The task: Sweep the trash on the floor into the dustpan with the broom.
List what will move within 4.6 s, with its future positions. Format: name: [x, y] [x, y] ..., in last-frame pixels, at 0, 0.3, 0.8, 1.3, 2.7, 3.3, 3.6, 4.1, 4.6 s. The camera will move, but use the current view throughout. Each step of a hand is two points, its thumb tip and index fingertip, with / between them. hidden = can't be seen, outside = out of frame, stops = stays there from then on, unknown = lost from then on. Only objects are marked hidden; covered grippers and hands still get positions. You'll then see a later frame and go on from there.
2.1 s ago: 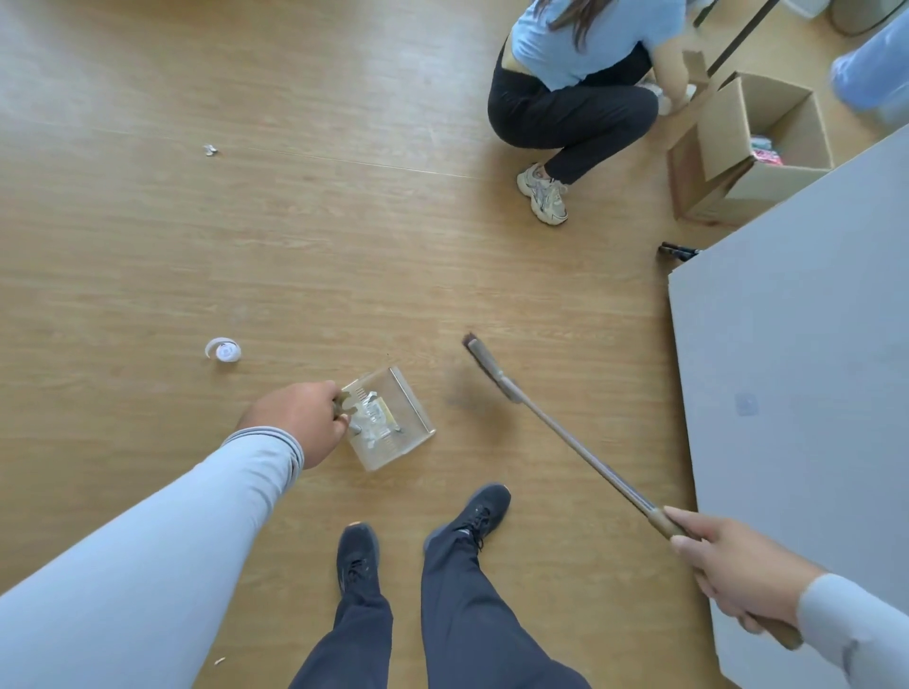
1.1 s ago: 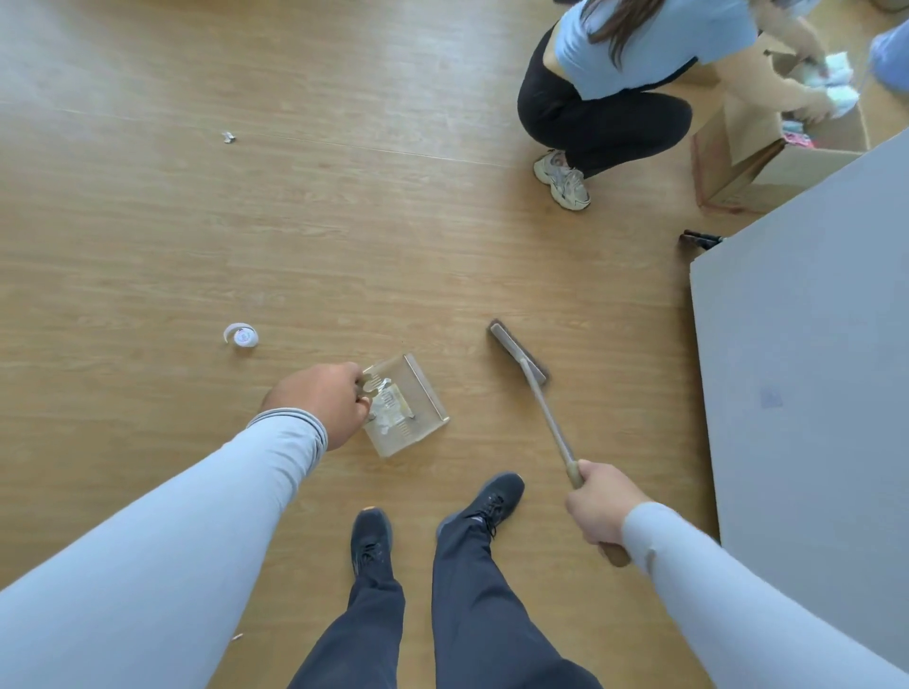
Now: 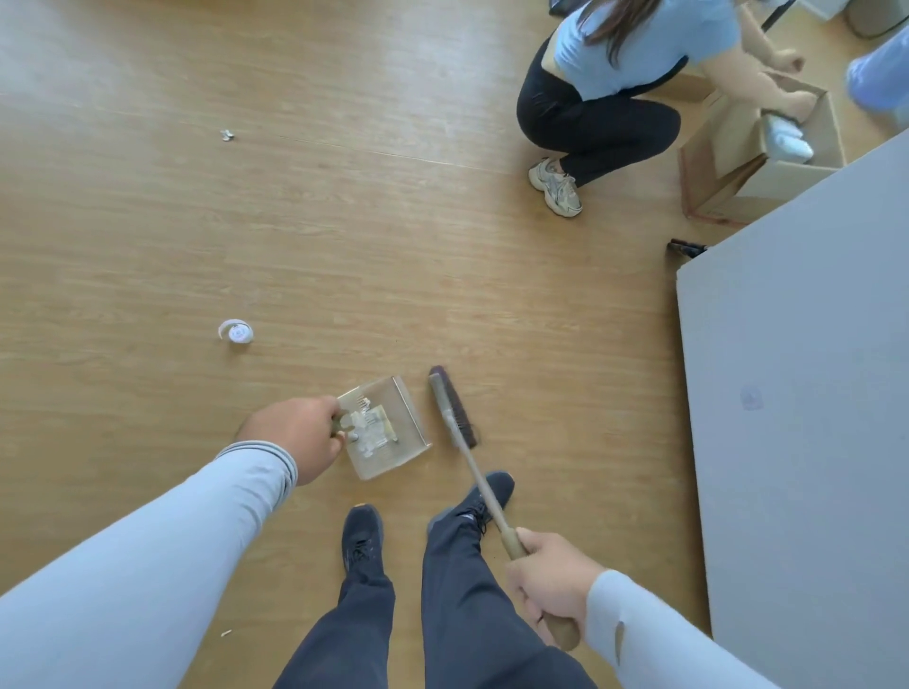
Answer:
long-handled broom: [480, 480] [526, 451] [461, 476] [515, 436] [91, 300] [268, 186] [433, 160] [361, 44] outside
clear long-handled dustpan: [381, 426] [374, 431] [367, 438] [311, 465] [2, 340] [15, 232] [130, 119] outside outside
rolled white paper strip: [237, 331] [237, 331] [237, 331] [237, 331] [213, 363] [230, 359] [246, 302] [275, 229] [261, 154]
clump of white and yellowish wrappers: [369, 428] [363, 431] [360, 437] [296, 469] outside [9, 236] [126, 121] outside outside
left hand: [339, 425]/[336, 416] [335, 428]/[332, 422] [337, 438]/[334, 433] [244, 465]/[252, 445] outside outside [7, 113]/[4, 121] outside outside
right hand: [528, 586]/[500, 560] [624, 549]/[604, 503] [545, 568]/[518, 518] [586, 538]/[560, 505] [169, 306]/[163, 322] [334, 226]/[329, 221] [450, 191]/[441, 199] [361, 75]/[349, 79] [377, 10]/[374, 5]

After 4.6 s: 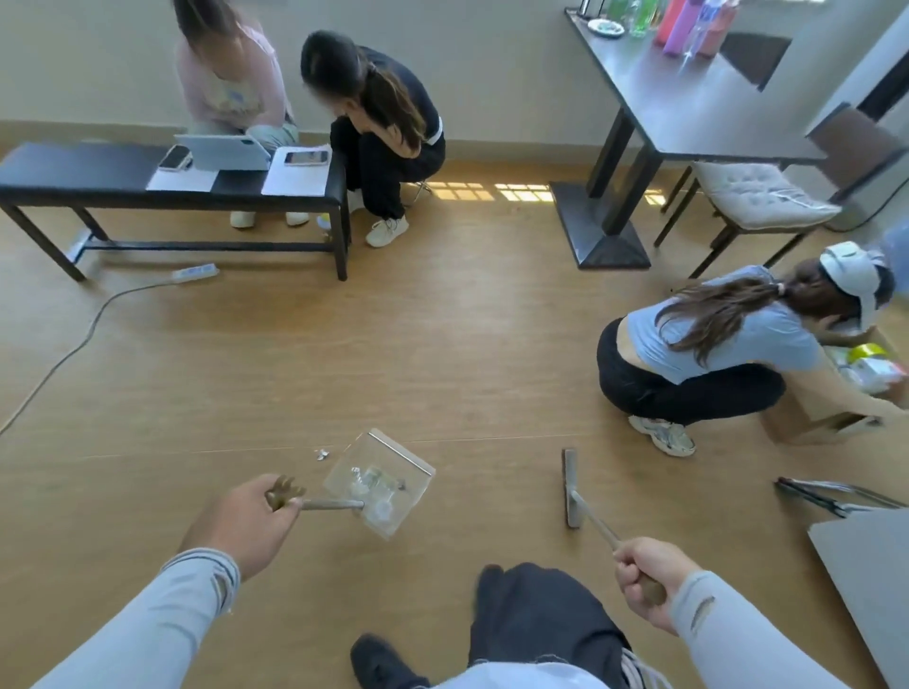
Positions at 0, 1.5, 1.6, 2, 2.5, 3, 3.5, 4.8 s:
long-handled broom: [592, 517] [565, 297] [554, 304] [558, 299] [512, 327] [443, 363] [406, 364] [279, 286]
clear long-handled dustpan: [378, 484] hidden [443, 299] [432, 267] [378, 303] [294, 354] [248, 381] [182, 312]
rolled white paper strip: [379, 510] hidden [433, 359] [423, 342] [374, 374] [318, 415] [280, 445] [228, 385]
clump of white and yellowish wrappers: [375, 489] hidden [441, 299] [431, 268] [377, 304] [293, 356] [248, 384] [181, 313]
right hand: [623, 569]/[617, 561] [579, 329]/[573, 334] [572, 339]/[567, 341] [610, 317]/[604, 315] [492, 371]/[486, 373] [490, 396]/[483, 384] [387, 404]/[376, 402] [320, 297]/[315, 308]

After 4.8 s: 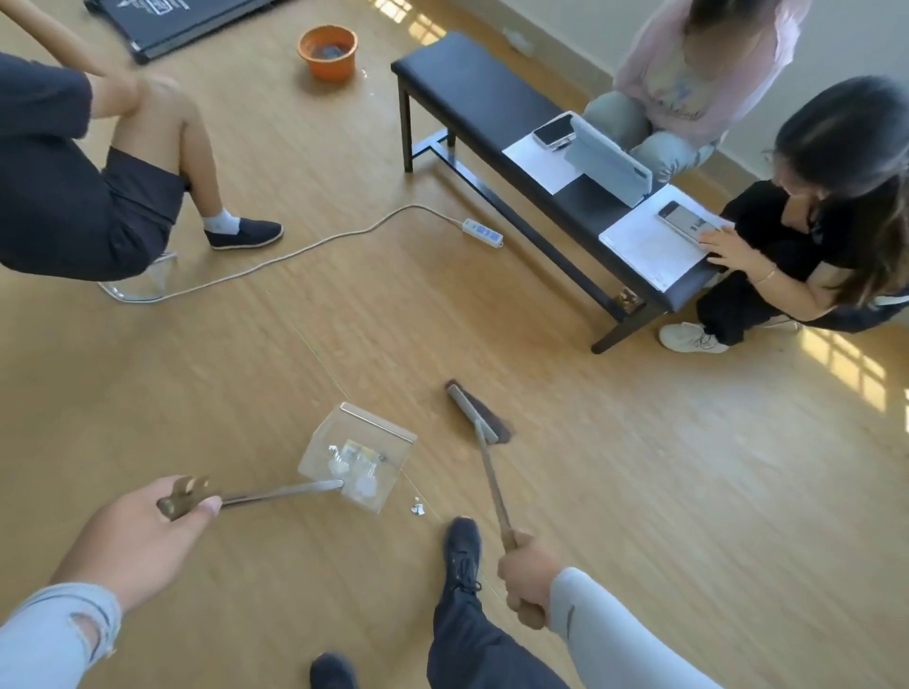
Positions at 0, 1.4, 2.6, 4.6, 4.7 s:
long-handled broom: [490, 472] [446, 456] [331, 287] hidden [461, 668]
clear long-handled dustpan: [357, 457] [232, 572] [220, 315] outside outside
rolled white paper strip: [365, 484] [253, 599] [244, 325] outside outside
clump of white and yellowish wrappers: [354, 459] [233, 577] [220, 318] outside outside
left hand: [211, 504]/[204, 504] [112, 668]/[108, 685] [147, 412]/[140, 416] outside outside
right hand: [513, 564]/[501, 541] [527, 520]/[502, 502] [391, 309]/[388, 309] unknown

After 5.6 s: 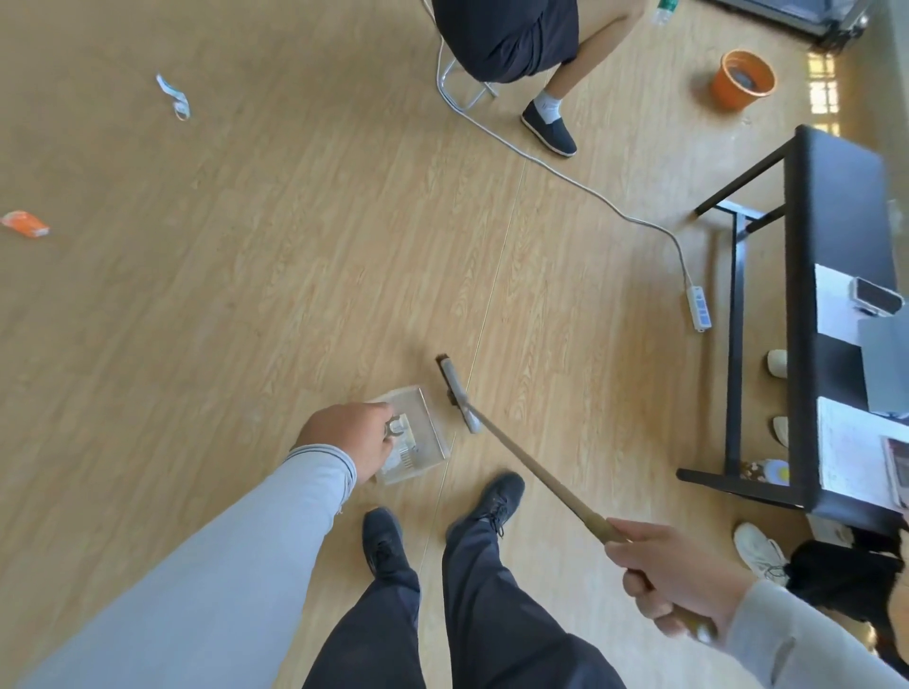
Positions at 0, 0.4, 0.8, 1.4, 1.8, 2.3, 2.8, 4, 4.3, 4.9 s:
long-handled broom: [537, 469] [477, 480] [503, 418] [477, 298] [343, 257] [176, 214] [150, 91] outside outside outside
clear long-handled dustpan: [408, 435] [410, 444] [354, 454] [308, 349] [168, 323] outside outside outside outside outside
clump of white and yellowish wrappers: [401, 439] [400, 447] [344, 464] [310, 361] [172, 334] outside outside outside outside outside
left hand: [388, 430]/[381, 423] [386, 439]/[377, 431] [304, 439]/[290, 423] [203, 375]/[196, 391] [53, 357]/[39, 381] outside outside outside outside outside
right hand: [617, 560]/[597, 545] [520, 544]/[515, 540] [580, 477]/[570, 480] [536, 326]/[530, 332] [406, 266]/[410, 286] [265, 219]/[265, 229] [209, 106]/[219, 109] outside outside outside

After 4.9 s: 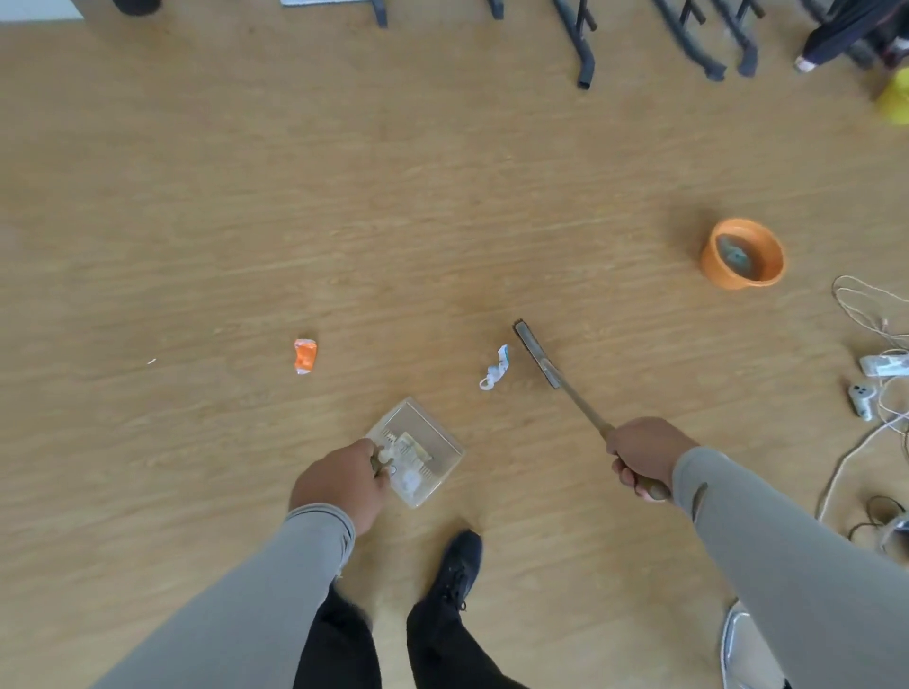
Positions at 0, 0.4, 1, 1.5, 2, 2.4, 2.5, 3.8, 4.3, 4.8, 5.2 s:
long-handled broom: [582, 405] [563, 462] [498, 477] [505, 451] [323, 406] [211, 380] [205, 367] [189, 379] outside outside outside
clear long-handled dustpan: [415, 452] [408, 451] [391, 458] [360, 475] [161, 477] [58, 452] [57, 446] [70, 432] outside outside outside
twisted white paper strip: [496, 368] [438, 443] [406, 470] [369, 478] [168, 479] [61, 456] [61, 450] [65, 434] outside outside outside
orange wrapper: [305, 355] [305, 355] [305, 355] [305, 355] [305, 355] [305, 355] [305, 355] [75, 441] outside outside outside
clump of white and yellowish wrappers: [403, 459] [400, 459] [368, 473] [337, 486] [129, 492] [34, 464] [34, 458] [46, 449] outside outside outside
left hand: [383, 462]/[378, 460] [384, 451]/[378, 453] [383, 455]/[376, 454] [301, 491]/[297, 495] [76, 494]/[71, 511] [4, 476]/outside [7, 463]/[4, 478] [23, 454]/[15, 467] outside outside outside
right hand: [617, 446]/[610, 458] [668, 505]/[644, 492] [577, 524]/[559, 520] [585, 515]/[563, 498] [399, 459]/[385, 461] [267, 420]/[267, 426] [256, 396]/[256, 403] [248, 388]/[250, 396] [69, 363]/[66, 375] [34, 290]/[26, 298] [11, 246]/[57, 255]

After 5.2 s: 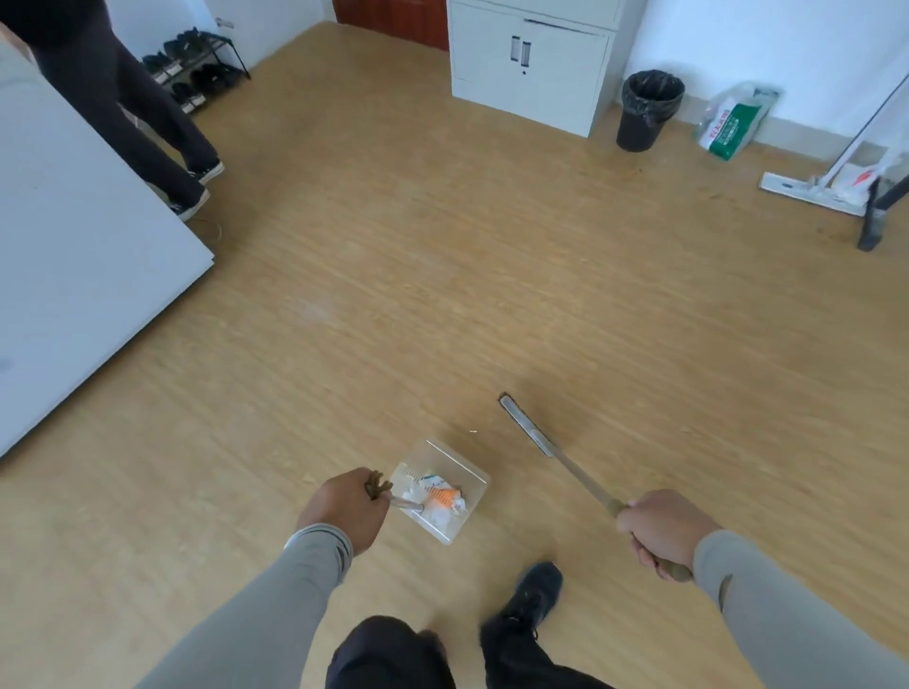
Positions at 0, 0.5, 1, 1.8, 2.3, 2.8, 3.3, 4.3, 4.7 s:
long-handled broom: [579, 475] [527, 420] [512, 413] [489, 402] [437, 444] [470, 510] [611, 531] [868, 494] [874, 375]
clear long-handled dustpan: [439, 490] [428, 441] [419, 426] [383, 461] [298, 478] [315, 491] [441, 473] [726, 375] [740, 284]
twisted white paper strip: [438, 487] [426, 438] [415, 425] [379, 458] [293, 476] [314, 489] [442, 471] [726, 375] [741, 282]
orange wrapper: [445, 497] [431, 447] [421, 434] [386, 466] [298, 488] [318, 502] [443, 485] [724, 387] [740, 292]
clump of white and yellowish wrappers: [418, 493] [410, 441] [405, 428] [359, 465] [271, 481] [290, 487] [418, 464] [702, 363] [719, 275]
left hand: [384, 489]/[378, 497] [394, 441]/[389, 449] [391, 429]/[387, 436] [330, 469]/[326, 479] [242, 481]/[239, 490] [257, 469]/[250, 477] [383, 432]/[372, 439] [664, 321]/[654, 322] [697, 244]/[685, 245]
right hand: [631, 530]/[630, 523] [561, 458]/[553, 440] [573, 452]/[563, 436] [543, 432]/[541, 435] [491, 489]/[499, 507] [516, 568]/[518, 607] [643, 600]/[634, 621] [897, 573]/[872, 581] [900, 436]/[884, 442]

